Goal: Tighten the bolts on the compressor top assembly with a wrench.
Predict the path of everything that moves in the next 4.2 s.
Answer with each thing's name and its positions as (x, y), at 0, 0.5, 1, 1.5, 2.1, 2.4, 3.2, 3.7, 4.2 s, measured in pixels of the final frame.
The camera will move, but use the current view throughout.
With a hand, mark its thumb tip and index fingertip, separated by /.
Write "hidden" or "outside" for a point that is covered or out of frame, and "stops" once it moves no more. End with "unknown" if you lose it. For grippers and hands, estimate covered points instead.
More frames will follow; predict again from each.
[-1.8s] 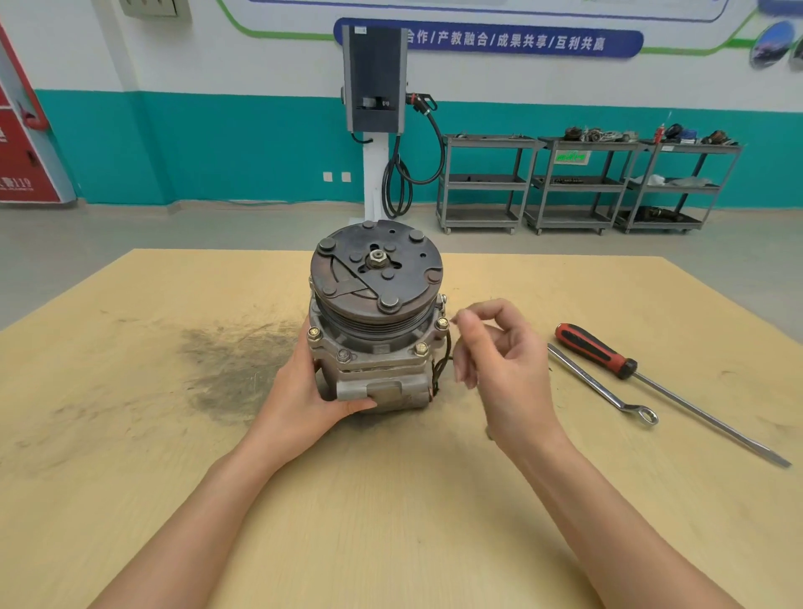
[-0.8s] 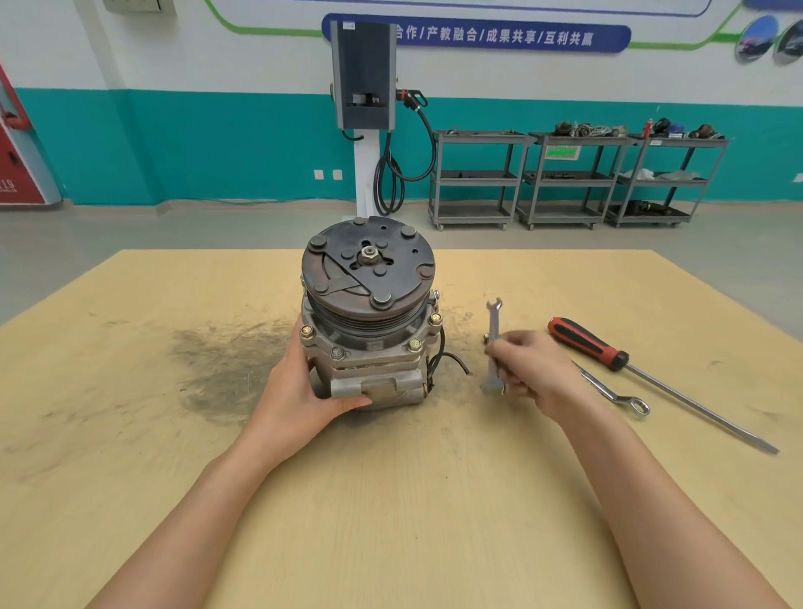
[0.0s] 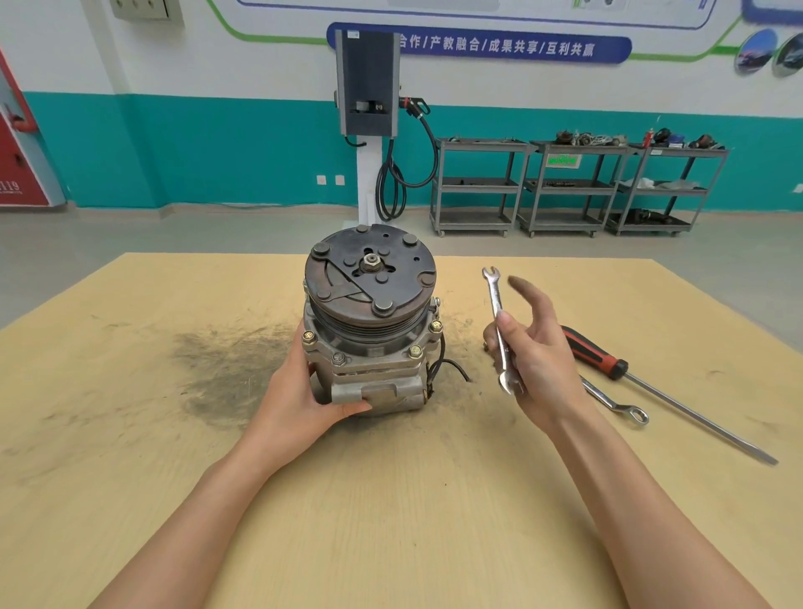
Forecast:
silver open-end wrench: (501, 330) (541, 305) (516, 303) (478, 286) (521, 318) (509, 310) (504, 310) (518, 304) (512, 315)
right hand: (500, 312)/(499, 284) (556, 287)/(520, 305) (521, 283)/(492, 303) (478, 262)/(463, 288) (517, 298)/(487, 320) (509, 288)/(483, 311) (505, 290)/(482, 310) (519, 284)/(498, 303) (502, 294)/(478, 322)

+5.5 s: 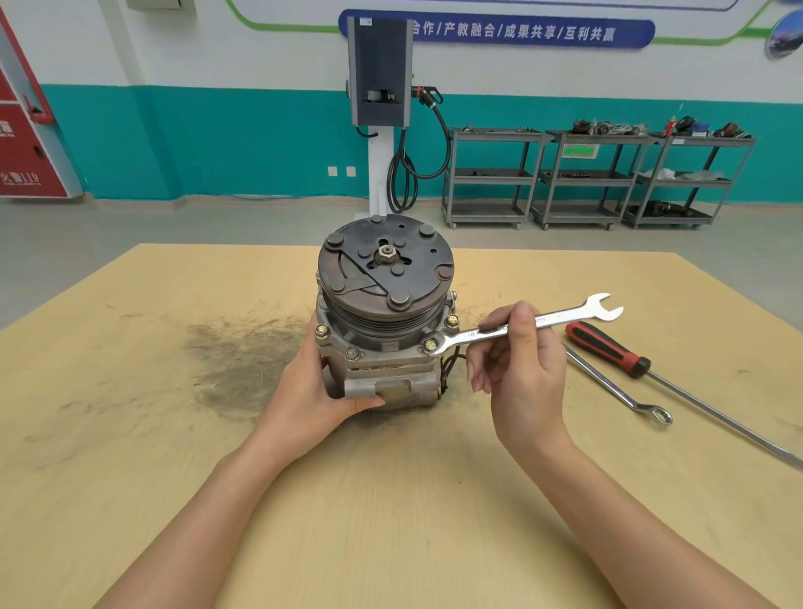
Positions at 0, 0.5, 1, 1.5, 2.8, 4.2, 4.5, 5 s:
silver open-end wrench: (523, 325) (494, 315) (511, 325) (523, 330) (500, 322) (540, 314) (530, 307) (537, 316)
right hand: (516, 305)/(480, 330) (490, 290)/(465, 316) (508, 303)/(475, 328) (517, 307)/(481, 331) (497, 295)/(468, 320) (536, 287)/(503, 311) (532, 283)/(501, 303) (535, 296)/(500, 315)

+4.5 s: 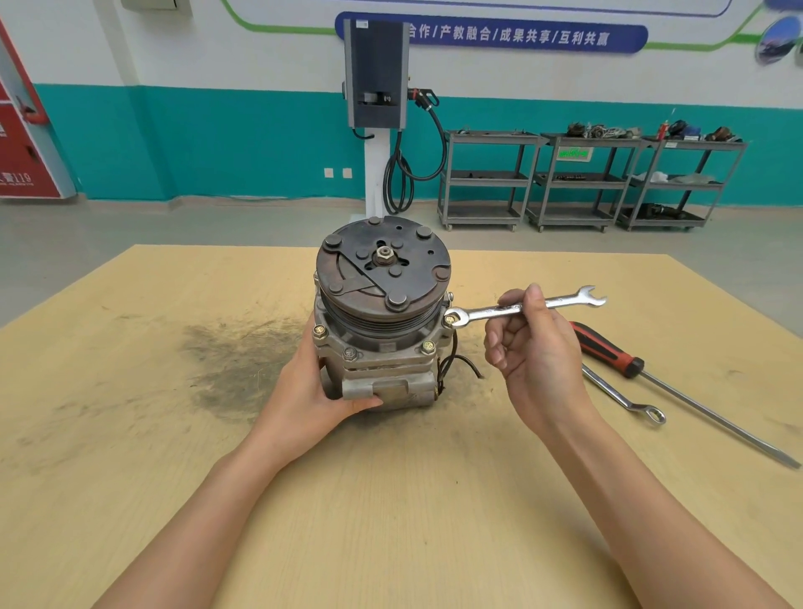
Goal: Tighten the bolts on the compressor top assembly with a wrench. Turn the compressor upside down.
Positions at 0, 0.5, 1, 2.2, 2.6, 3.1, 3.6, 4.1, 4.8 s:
silver open-end wrench: (526, 308) (533, 316) (512, 306) (522, 309) (585, 302) (573, 380) (566, 382) hidden hidden
left hand: (378, 401)/(338, 324) (374, 401)/(337, 328) (376, 400)/(336, 325) (374, 402)/(339, 329) (374, 400)/(340, 331) (373, 404)/(342, 337) (373, 412)/(336, 324) (291, 361)/(273, 290) (443, 305)/(442, 229)
right hand: (528, 285)/(498, 304) (531, 297)/(497, 316) (514, 283)/(484, 304) (519, 288)/(489, 302) (579, 272)/(560, 319) (554, 362)/(575, 384) (545, 366)/(568, 383) (531, 331)/(543, 351) (497, 342)/(506, 356)

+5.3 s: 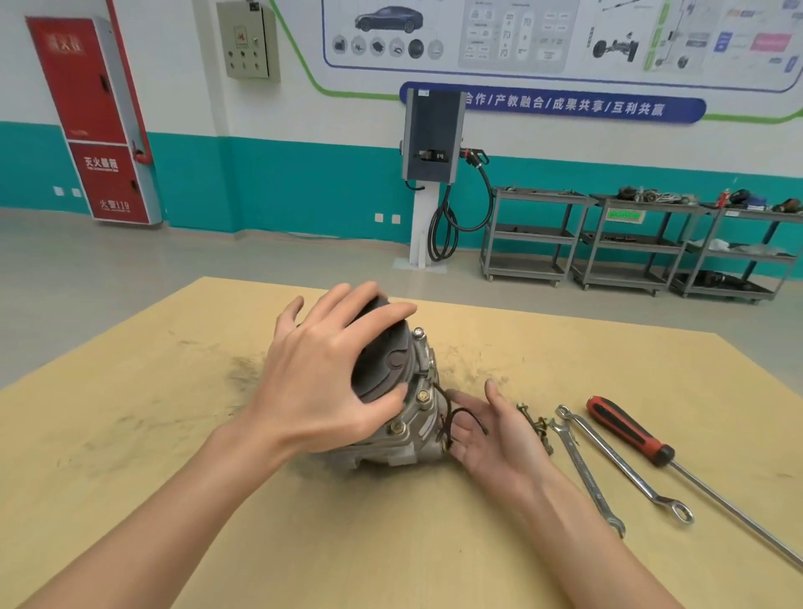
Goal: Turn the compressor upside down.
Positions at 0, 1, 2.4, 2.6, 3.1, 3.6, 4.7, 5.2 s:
metal compressor with black pulley: (383, 389) (394, 392) (446, 419) (442, 416) (423, 410) (505, 404) (423, 388) (432, 389)
left hand: (406, 386)/(413, 308) (340, 372)/(334, 312) (363, 357)/(384, 347) (353, 363)/(378, 354) (325, 369)/(354, 359) (392, 390)/(416, 374) (337, 382)/(353, 346) (389, 422)/(364, 348)
right hand: (482, 385)/(445, 397) (464, 348)/(444, 351) (532, 375)/(487, 379) (520, 367)/(484, 367) (498, 351)/(490, 327) (559, 319)/(583, 281) (404, 285)/(433, 239) (524, 344)/(522, 313)

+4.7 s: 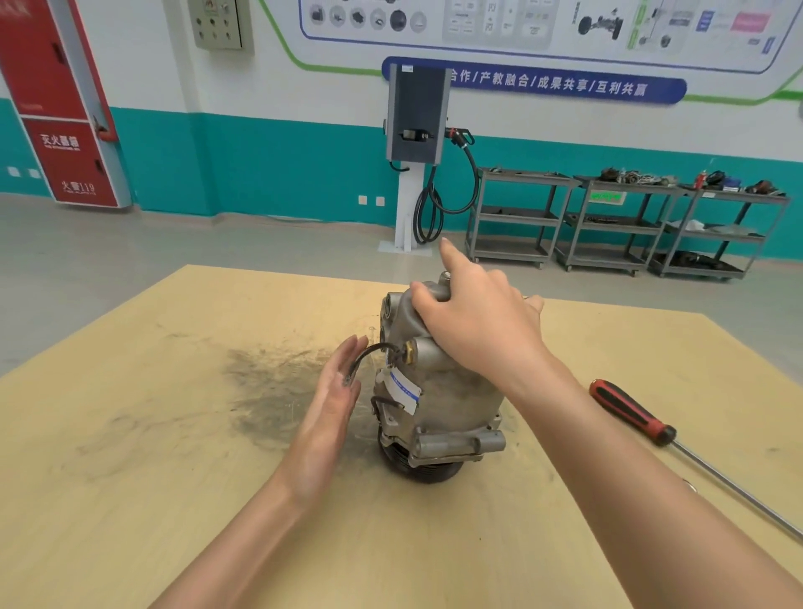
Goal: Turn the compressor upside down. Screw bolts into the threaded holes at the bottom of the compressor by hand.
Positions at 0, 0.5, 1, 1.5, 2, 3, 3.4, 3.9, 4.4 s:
metal compressor with black pulley: (437, 379) (445, 378) (441, 380) (442, 378) (444, 378) (447, 379) (445, 379) (454, 367) (453, 367)
thick dark hex bolt with washer: hidden (553, 429) (553, 429) (558, 381) (566, 305) (501, 318) (502, 314) (506, 305) (510, 306)
left hand: (357, 379)/(363, 338) (408, 417)/(373, 339) (412, 500)/(384, 361) (427, 486)/(392, 358) (441, 480)/(385, 358) (440, 475)/(387, 354) (438, 478)/(388, 358) (455, 459)/(393, 344) (450, 459)/(393, 347)
right hand: (419, 274)/(447, 225) (545, 334)/(537, 301) (576, 407)/(569, 401) (540, 422)/(563, 421) (572, 309)/(556, 305) (503, 322)/(481, 312) (485, 315)/(494, 316) (496, 296)/(495, 299) (513, 300)/(494, 297)

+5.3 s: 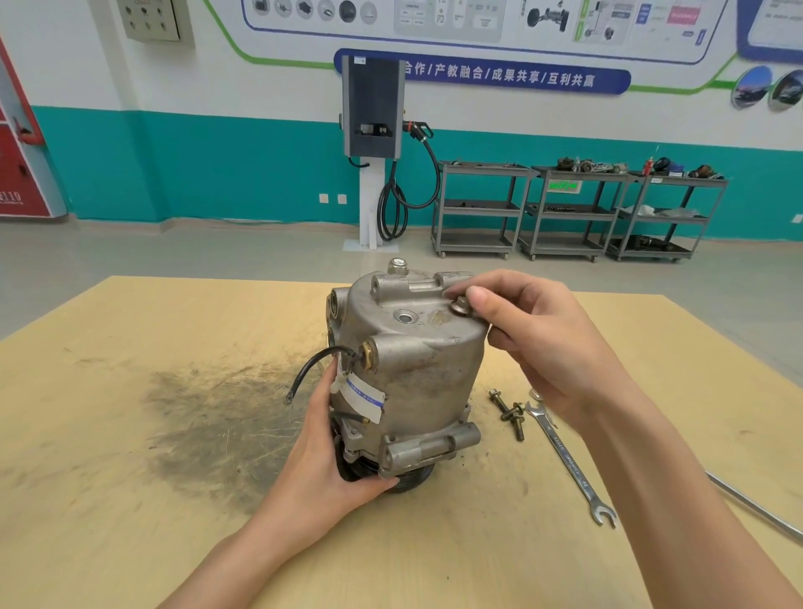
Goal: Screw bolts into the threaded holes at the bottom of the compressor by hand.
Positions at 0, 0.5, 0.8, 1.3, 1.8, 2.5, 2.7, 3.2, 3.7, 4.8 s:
right hand: (461, 294)/(447, 299) (456, 303)/(451, 303) (454, 301)/(451, 300) (457, 303)/(447, 300) (454, 302)/(450, 303) (454, 298)/(446, 301) (451, 300)/(456, 308) (448, 299)/(460, 308) stops

